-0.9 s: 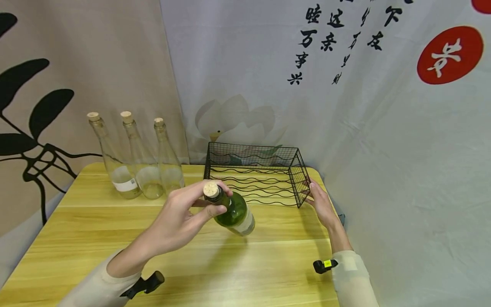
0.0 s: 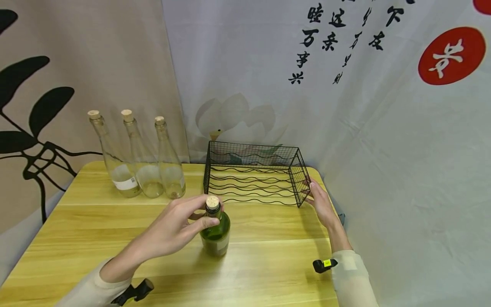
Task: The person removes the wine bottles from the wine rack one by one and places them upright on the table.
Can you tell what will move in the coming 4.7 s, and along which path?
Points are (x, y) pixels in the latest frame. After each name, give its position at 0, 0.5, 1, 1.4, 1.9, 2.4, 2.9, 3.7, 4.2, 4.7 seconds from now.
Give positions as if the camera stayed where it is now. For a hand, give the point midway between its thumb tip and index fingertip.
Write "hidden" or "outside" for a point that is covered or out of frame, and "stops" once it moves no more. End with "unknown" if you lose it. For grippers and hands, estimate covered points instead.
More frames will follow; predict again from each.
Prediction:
green wine bottle with cork: (215, 232) (213, 237) (212, 235) (210, 233) (205, 228) (196, 219) (187, 210) (186, 193) (189, 184) (192, 176)
left hand: (215, 215) (215, 220) (213, 218) (212, 215) (206, 209) (195, 199) (185, 189) (181, 170) (185, 156) (188, 150)

